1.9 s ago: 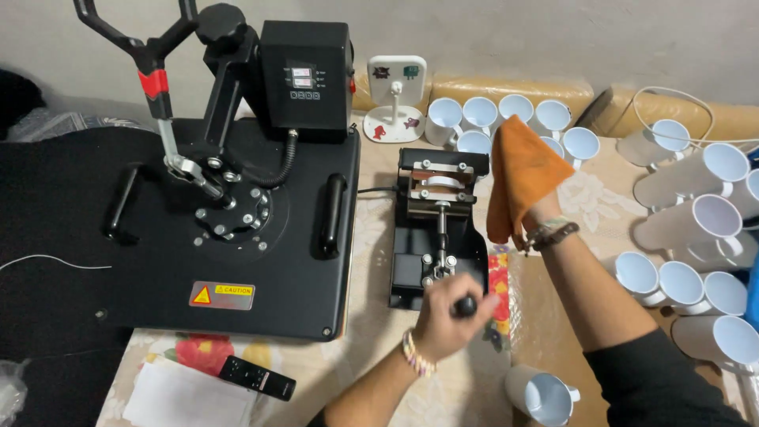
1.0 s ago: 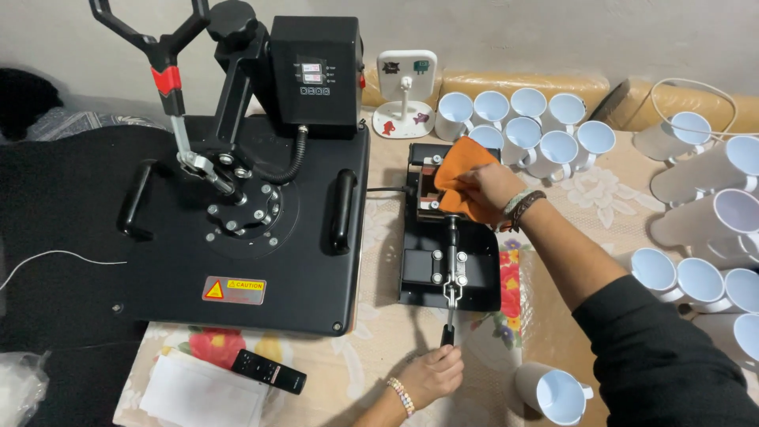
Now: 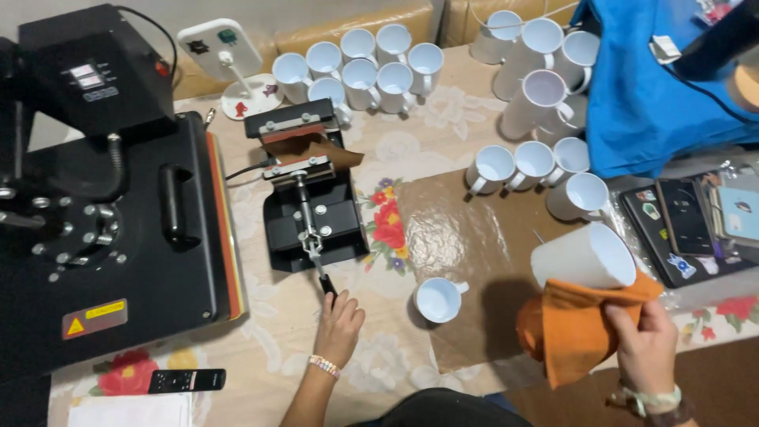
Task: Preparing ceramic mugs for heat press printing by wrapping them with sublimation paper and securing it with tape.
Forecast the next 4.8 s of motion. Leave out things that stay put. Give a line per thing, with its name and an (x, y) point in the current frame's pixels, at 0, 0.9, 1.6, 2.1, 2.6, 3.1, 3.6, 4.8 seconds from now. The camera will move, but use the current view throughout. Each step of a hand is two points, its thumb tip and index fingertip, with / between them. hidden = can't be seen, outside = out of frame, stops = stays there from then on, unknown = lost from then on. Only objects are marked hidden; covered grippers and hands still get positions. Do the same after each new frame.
orange cloth: (581, 326) (493, 244) (489, 236) (541, 299) (491, 266) stops
white ceramic mug: (584, 261) (541, 205) (545, 196) stops
black-handled scissors: hidden (595, 260) (595, 260) (595, 260) (577, 271) (599, 290) (453, 214) hidden
small brown protective sheet: (318, 151) (318, 151) (318, 151) (318, 151) (318, 151) (318, 151) (318, 151) (383, 174)
left hand: (357, 315)/(359, 317) (358, 335)/(361, 332) (357, 338)/(363, 332) (384, 327)/(389, 320) (398, 333)/(401, 327) (397, 318)/(397, 304) (401, 309)/(397, 291) (402, 313)/(398, 295)
right hand: (612, 306)/(620, 289) (510, 228)/(516, 235) (509, 219)/(517, 233) (558, 276)/(560, 274) (560, 283)/(577, 258) (585, 310)/(608, 281) (485, 226)/(473, 206) (428, 196)/(432, 200)

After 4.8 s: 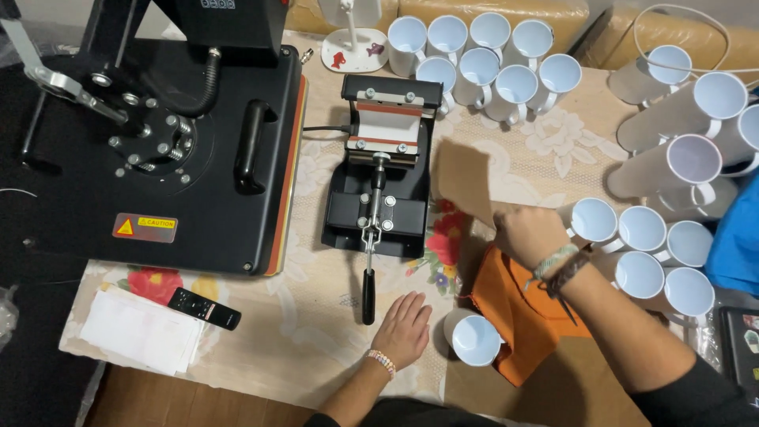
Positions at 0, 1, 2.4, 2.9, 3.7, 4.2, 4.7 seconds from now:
orange cloth: (522, 311) (522, 311) (522, 311) (532, 303) (616, 381) stops
white ceramic mug with taped paper: (472, 337) (472, 337) (472, 337) (472, 337) (479, 339) (558, 355) (547, 333)
black-handled scissors: hidden (382, 117) (640, 396) (676, 415) stops
small brown protective sheet: (465, 181) (492, 220) (492, 220) (492, 220) (492, 220) (498, 218) (460, 315)
curved white paper strip: (388, 127) (379, 126) (437, 162) stops
left hand: (427, 327)/(430, 308) (427, 330)/(429, 308) (424, 323)/(428, 304) (425, 325)/(430, 306) (438, 280)/(439, 280) (470, 253)/(463, 264) (424, 319)/(420, 320)
right hand: (505, 223)/(506, 228) (381, 116)/(386, 110) (676, 414)/(677, 410) (521, 338)/(534, 301) (504, 350)/(502, 317) (580, 389)/(581, 386) (568, 338)/(559, 345)

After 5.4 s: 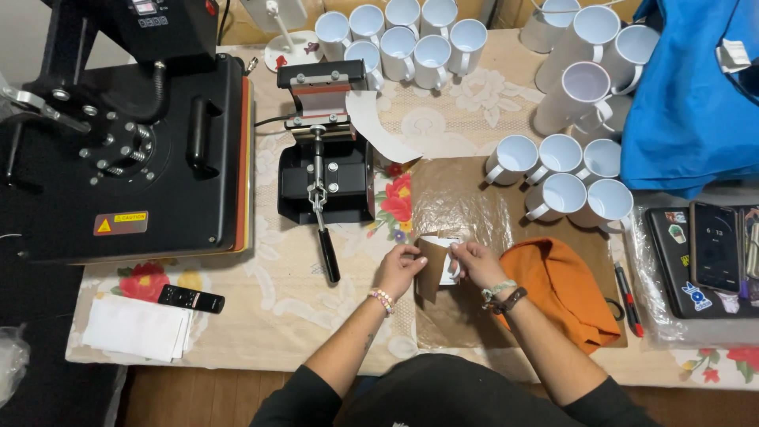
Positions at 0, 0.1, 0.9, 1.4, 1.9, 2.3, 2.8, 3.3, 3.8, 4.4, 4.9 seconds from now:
white ceramic mug with taped paper: (439, 263) (437, 264) (429, 256) (426, 253) (408, 252) (427, 250) (457, 262) (489, 277) (498, 276) (498, 285) (448, 288)
small brown protective sheet: (431, 268) (430, 269) (429, 267) (428, 267) (391, 261) (416, 255) (447, 265) (487, 287) (508, 293) (511, 306) (458, 318)
left hand: (424, 260)/(417, 252) (431, 261)/(411, 244) (432, 266)/(422, 224) (435, 272)/(421, 205) (401, 252)/(420, 223) (415, 247)/(429, 217) (449, 246)/(451, 221) (492, 274)/(471, 232) (520, 288)/(459, 230) (540, 337)/(461, 241) (449, 338)/(442, 236)
right hand: (452, 243)/(452, 256) (454, 244)/(452, 256) (448, 255)/(456, 255) (453, 257)/(456, 247) (451, 327)/(448, 257) (437, 301)/(448, 254) (481, 291)/(476, 270) (510, 321)/(517, 296) (533, 312)/(539, 278) (538, 298)/(540, 282) (483, 304)/(484, 290)

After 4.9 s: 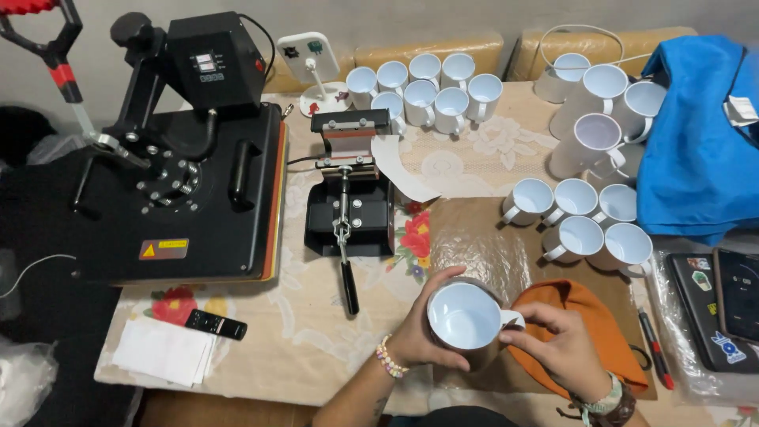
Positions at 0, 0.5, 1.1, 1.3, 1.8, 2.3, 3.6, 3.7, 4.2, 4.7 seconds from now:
white ceramic mug with taped paper: (465, 319) (511, 309) (500, 288) (469, 302) (466, 296) (464, 297) (494, 300) (492, 299) (529, 312) (570, 331)
small brown protective sheet: (474, 349) (507, 327) (503, 298) (468, 304) (476, 292) (482, 314) (497, 312) (486, 310) (520, 316) (562, 335)
curved white paper strip: (398, 172) (404, 172) (443, 305) (426, 310) (459, 301) (467, 322) (485, 322) (477, 319) (514, 325) (561, 349)
left hand: (466, 367)/(460, 268) (434, 197)/(434, 214) (420, 301)/(423, 304) (412, 299)/(417, 300) (460, 310)/(438, 280) (478, 330)/(454, 261) (485, 324)/(502, 262) (473, 313)/(505, 270) (507, 309)/(529, 271) (550, 329)/(556, 289)
right hand: (500, 337)/(501, 324) (541, 329)/(546, 317) (526, 295)/(532, 281) (485, 304)/(491, 296) (481, 296)/(488, 291) (499, 315)/(503, 304) (559, 362)/(573, 286) (566, 373)/(579, 283) (573, 347)/(574, 319) (614, 378)/(610, 356)

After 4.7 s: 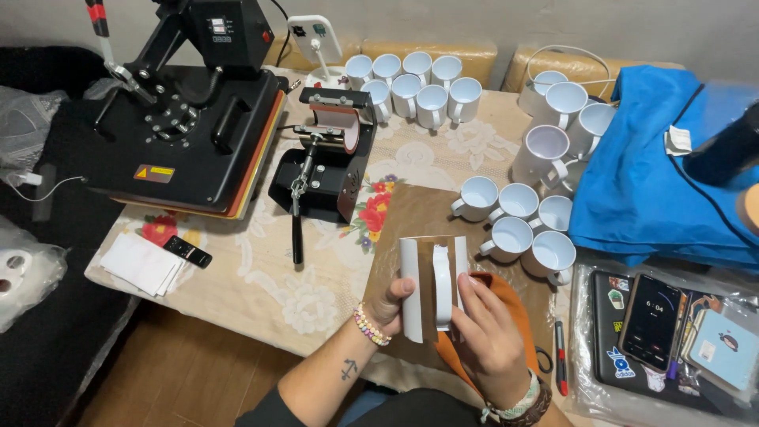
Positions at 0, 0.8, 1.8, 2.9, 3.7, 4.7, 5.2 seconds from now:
mug press lever with black grip: (296, 240) (296, 240) (296, 240) (312, 245) (311, 244) (314, 247) (320, 254)
white ceramic mug with taped paper: (434, 286) (447, 296) (398, 267) (392, 146) (388, 138) (369, 133) (340, 127)
small brown protective sheet: (427, 288) (441, 300) (404, 293) (390, 139) (384, 133) (363, 131) (336, 127)
curved white paper strip: (410, 291) (425, 302) (390, 296) (391, 155) (387, 149) (374, 145) (337, 135)
left hand: (418, 281)/(449, 259) (435, 294)/(455, 266) (412, 303)/(376, 229) (314, 264)/(303, 267) (308, 260)/(301, 268) (309, 263)/(303, 267) (322, 283)/(305, 248)
right hand: (451, 326)/(449, 305) (473, 337)/(463, 318) (427, 297)/(437, 273) (400, 147)/(407, 142) (388, 139)/(396, 137) (372, 130)/(377, 131) (350, 121)/(352, 125)

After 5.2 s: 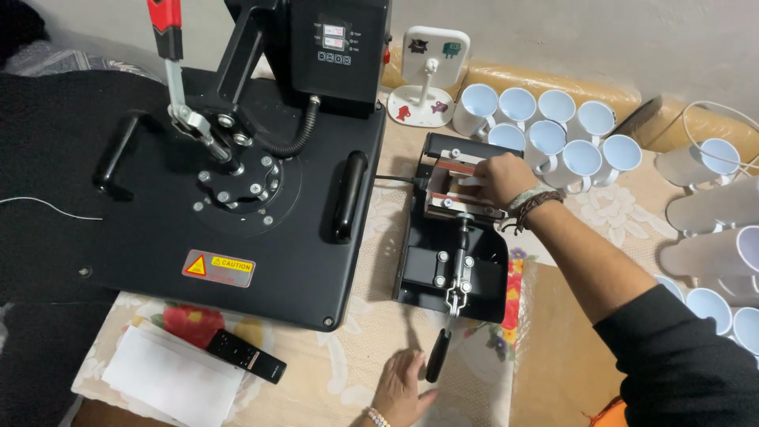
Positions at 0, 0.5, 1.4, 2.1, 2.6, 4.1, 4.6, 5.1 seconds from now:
mug press lever with black grip: (438, 355) (438, 353) (467, 372) (482, 229) (486, 221) stops
orange cloth: (611, 416) (611, 416) (611, 416) (611, 416) (611, 416) (611, 416) (611, 416) outside
left hand: (438, 391)/(424, 353) (414, 373)/(445, 365) outside/(473, 359) (502, 203)/(464, 230) (395, 115)/(383, 79) unknown
right hand: (483, 181)/(486, 187) (474, 179)/(471, 184) (474, 175)/(473, 167) (564, 354)/(563, 344) (552, 418)/(552, 367) (563, 405)/(545, 368) (544, 411)/(545, 376) outside/(686, 402)

